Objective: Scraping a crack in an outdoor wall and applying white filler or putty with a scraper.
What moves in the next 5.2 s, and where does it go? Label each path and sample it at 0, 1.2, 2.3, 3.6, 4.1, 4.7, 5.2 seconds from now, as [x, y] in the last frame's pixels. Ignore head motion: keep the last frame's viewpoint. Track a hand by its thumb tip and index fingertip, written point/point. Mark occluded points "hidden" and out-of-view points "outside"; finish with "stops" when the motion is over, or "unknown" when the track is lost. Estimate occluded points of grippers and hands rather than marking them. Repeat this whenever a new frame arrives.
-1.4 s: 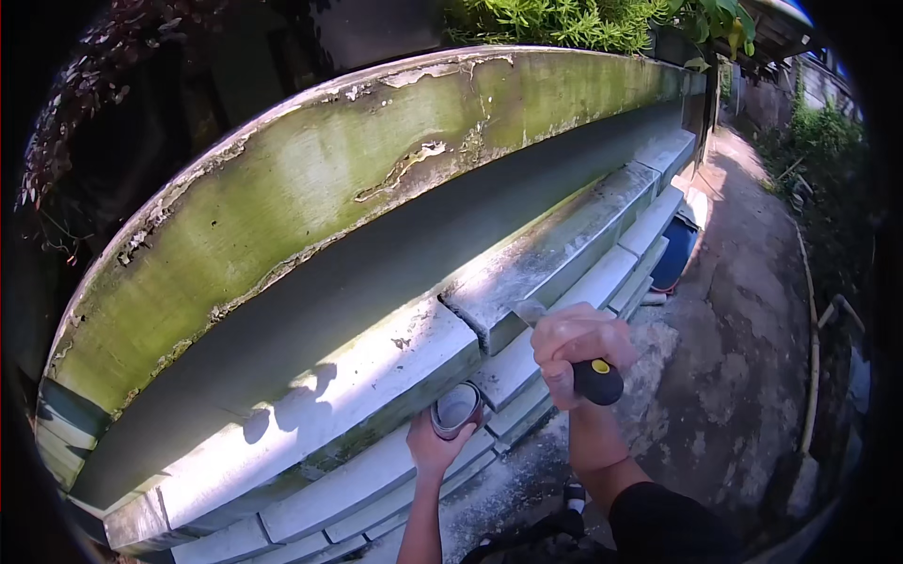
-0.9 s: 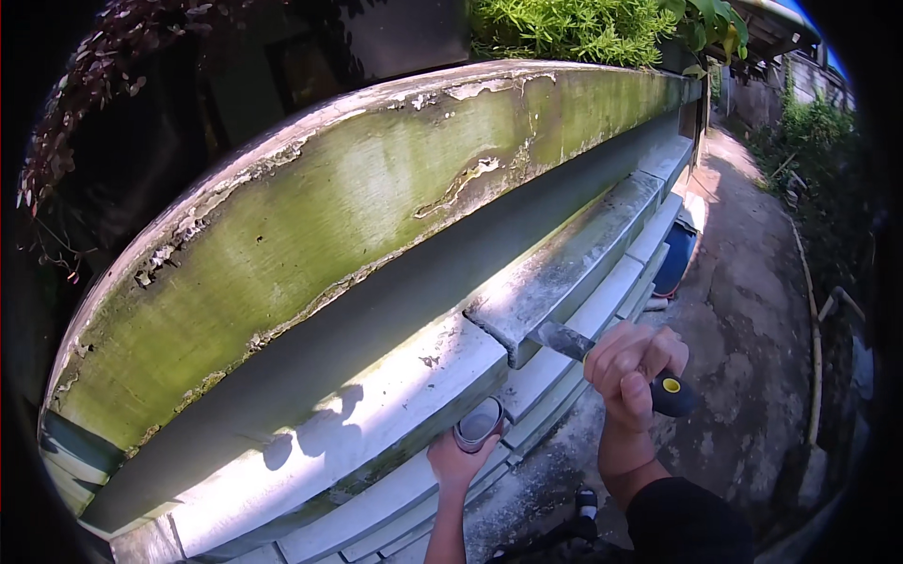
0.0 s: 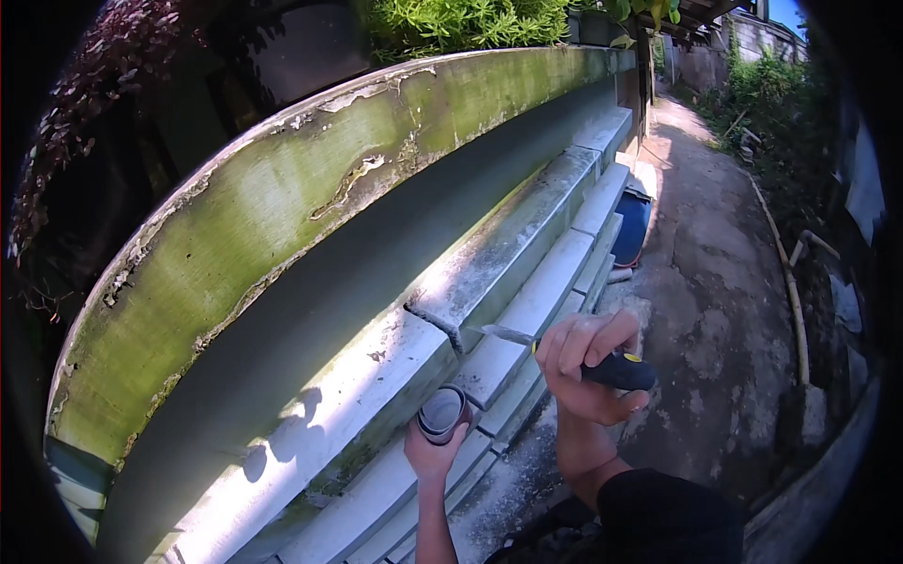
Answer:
putty knife with black and yellow handle: [559, 352] [531, 310] [551, 345] [485, 290] [511, 289] [535, 316] [527, 322]
left hand: [464, 427]/[422, 410] [446, 348]/[409, 336] [347, 415]/[353, 420] [356, 411]/[361, 417] [353, 409]/[358, 413] stops
right hand: [646, 427]/[592, 357] [547, 322]/[574, 306] [559, 363]/[557, 329] [496, 313]/[453, 299] [536, 300]/[482, 300] [549, 326]/[495, 311] [547, 334]/[492, 311]

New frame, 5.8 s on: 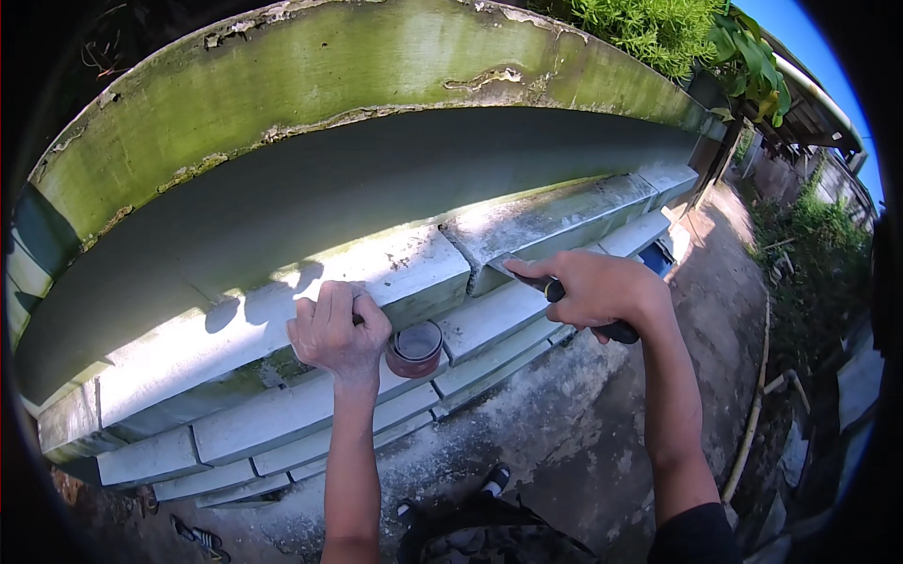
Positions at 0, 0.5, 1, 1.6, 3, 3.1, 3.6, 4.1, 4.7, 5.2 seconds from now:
putty knife with black and yellow handle: [556, 290] [510, 266] [523, 275] [509, 268] [576, 378] [584, 367] [564, 272] [554, 256] [566, 268] [552, 262]
left hand: [348, 297]/[356, 303] [353, 304]/[361, 308] [351, 310]/[362, 309] [360, 308]/[368, 309] [567, 379]/[581, 393] [578, 383]/[583, 384] [325, 279]/[307, 239] [313, 268]/[269, 220] [261, 245]/[196, 208] [288, 251]/[249, 246]
right hand: [562, 307]/[511, 264] [525, 279]/[482, 241] [536, 281]/[494, 245] [526, 287]/[497, 247] [575, 409]/[584, 390] [604, 374]/[601, 373] [643, 294]/[603, 304] [625, 242]/[599, 278] [602, 224]/[588, 268] [601, 221]/[590, 269]

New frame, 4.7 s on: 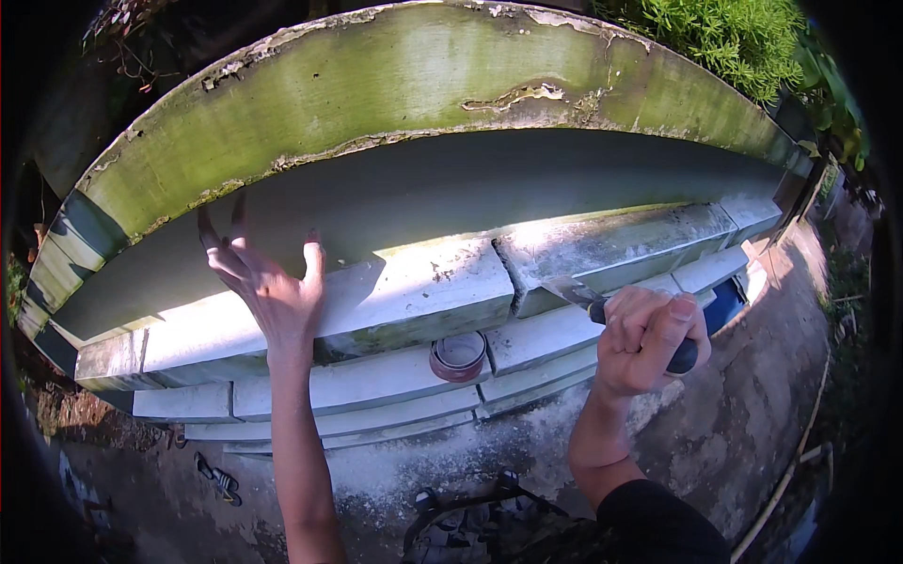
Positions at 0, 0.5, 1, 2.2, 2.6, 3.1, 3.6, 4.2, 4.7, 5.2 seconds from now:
putty knife with black and yellow handle: [607, 313] [592, 304] [588, 296] [590, 279] [583, 281] [574, 283] [572, 276] [581, 255] [611, 298] [613, 313]
left hand: [310, 237]/[246, 200] [338, 244]/[304, 233] [344, 251]/[300, 230] [341, 247]/[278, 204] [343, 248]/[303, 233] [345, 250]/[290, 210] [335, 251]/[306, 250] [337, 244]/[293, 240] [337, 232]/[260, 186] unknown
right hand: [655, 272]/[632, 317] [653, 267]/[632, 320] [666, 288]/[637, 336] [628, 229]/[611, 288] [618, 228]/[602, 290] [610, 245]/[592, 296] [600, 229]/[583, 280] [590, 192]/[599, 247] [622, 259]/[617, 310] [635, 281]/[626, 327]

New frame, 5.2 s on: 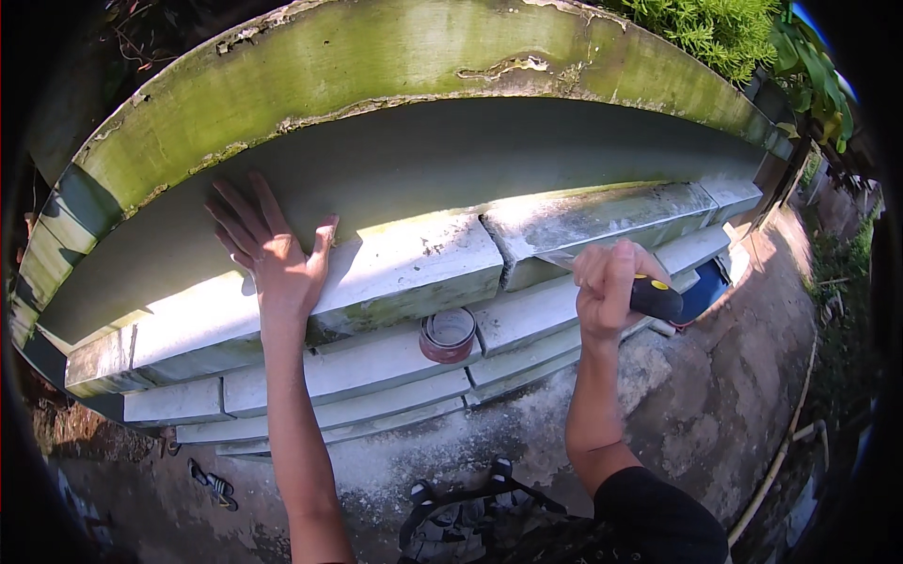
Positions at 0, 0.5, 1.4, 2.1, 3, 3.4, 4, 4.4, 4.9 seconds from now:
putty knife with black and yellow handle: [600, 276] [594, 264] [628, 286] [610, 262] [622, 250] [622, 266] [623, 242] [605, 242] [611, 237]
small red can of white filler: [447, 334] [447, 334] [447, 334] [447, 334] [419, 342] [409, 346] [407, 345] [411, 344] [415, 344]
right hand: [619, 244]/[613, 290] [619, 239]/[614, 288] [639, 248]/[626, 297] [621, 224]/[622, 273] [642, 220]/[634, 267] [617, 222]/[615, 273] [613, 204]/[610, 254] [620, 204]/[621, 252] [633, 197]/[632, 241]

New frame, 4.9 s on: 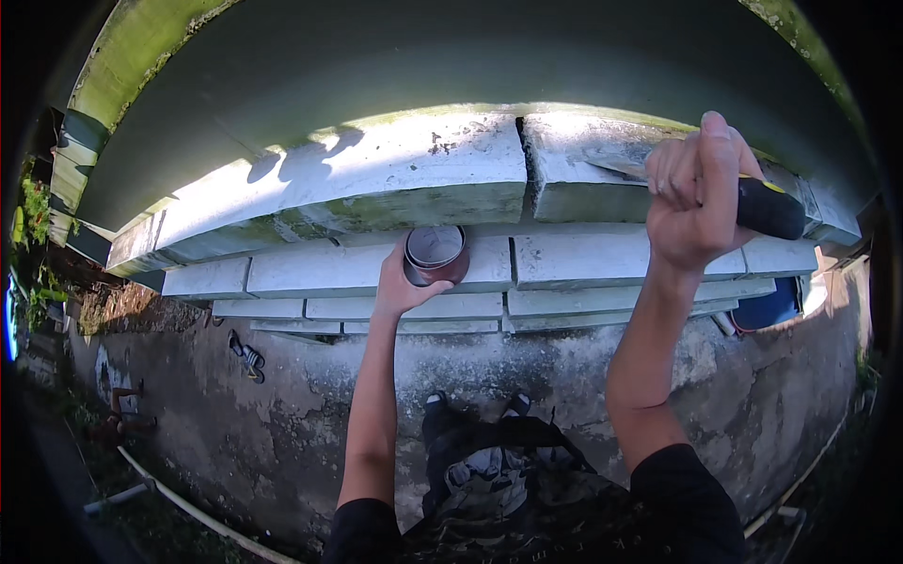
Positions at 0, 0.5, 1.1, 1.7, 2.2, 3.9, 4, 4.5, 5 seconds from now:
putty knife with black and yellow handle: [684, 186] [658, 185] [644, 200] [647, 217] [606, 199] [665, 185] [666, 183] [684, 200] [706, 208]
left hand: [450, 286]/[417, 234] [452, 285]/[423, 238] [448, 301]/[423, 245] [444, 306]/[424, 244] [442, 303]/[420, 243] [434, 301]/[404, 238] [434, 300]/[403, 236] [435, 296]/[394, 233] [433, 298]/[394, 234]
right hand: [729, 136]/[715, 206] [734, 150]/[708, 220] [722, 155]/[681, 232] [714, 157]/[671, 242] [669, 129]/[630, 205] [726, 142]/[695, 209] [715, 135]/[685, 198] [706, 138]/[682, 215] [732, 157]/[705, 228]

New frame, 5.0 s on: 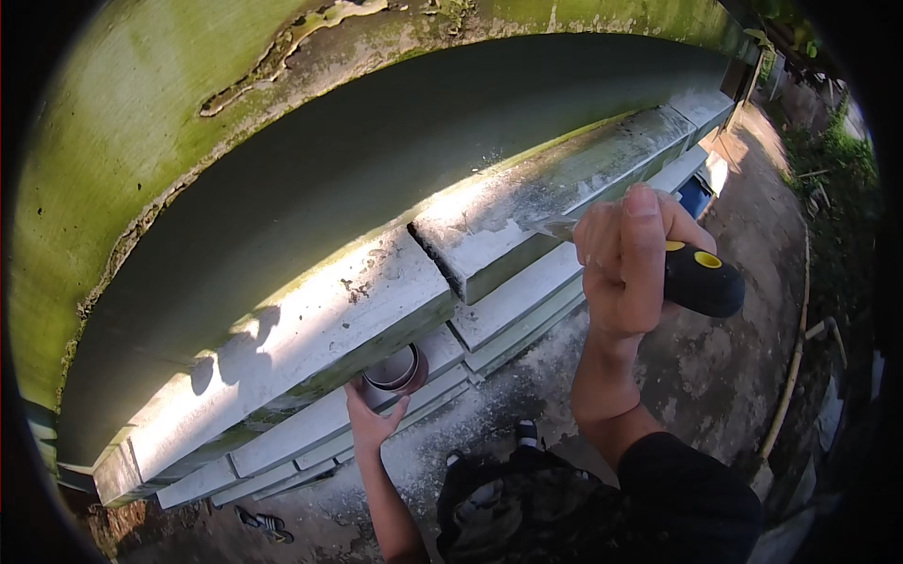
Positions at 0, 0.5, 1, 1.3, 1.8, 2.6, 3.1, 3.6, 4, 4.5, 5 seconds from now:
putty knife with black and yellow handle: [618, 250] [622, 266] [626, 268] [642, 276] [600, 244] [591, 236] [602, 241] [574, 232] [574, 242] [571, 236] [582, 249]
left hand: [407, 401]/[341, 365] [407, 403]/[343, 365] [408, 399]/[345, 364] [410, 402]/[347, 364] [407, 402]/[343, 366] [419, 403]/[363, 363] stops
right hand: [625, 194]/[623, 263] [636, 222]/[619, 287] [648, 223]/[636, 293] [685, 247]/[656, 307] [618, 198]/[606, 261] [582, 193]/[591, 254] [602, 190]/[600, 252] [580, 196]/[588, 256] [576, 204]/[589, 267] [558, 191]/[565, 246] [553, 200]/[572, 261]

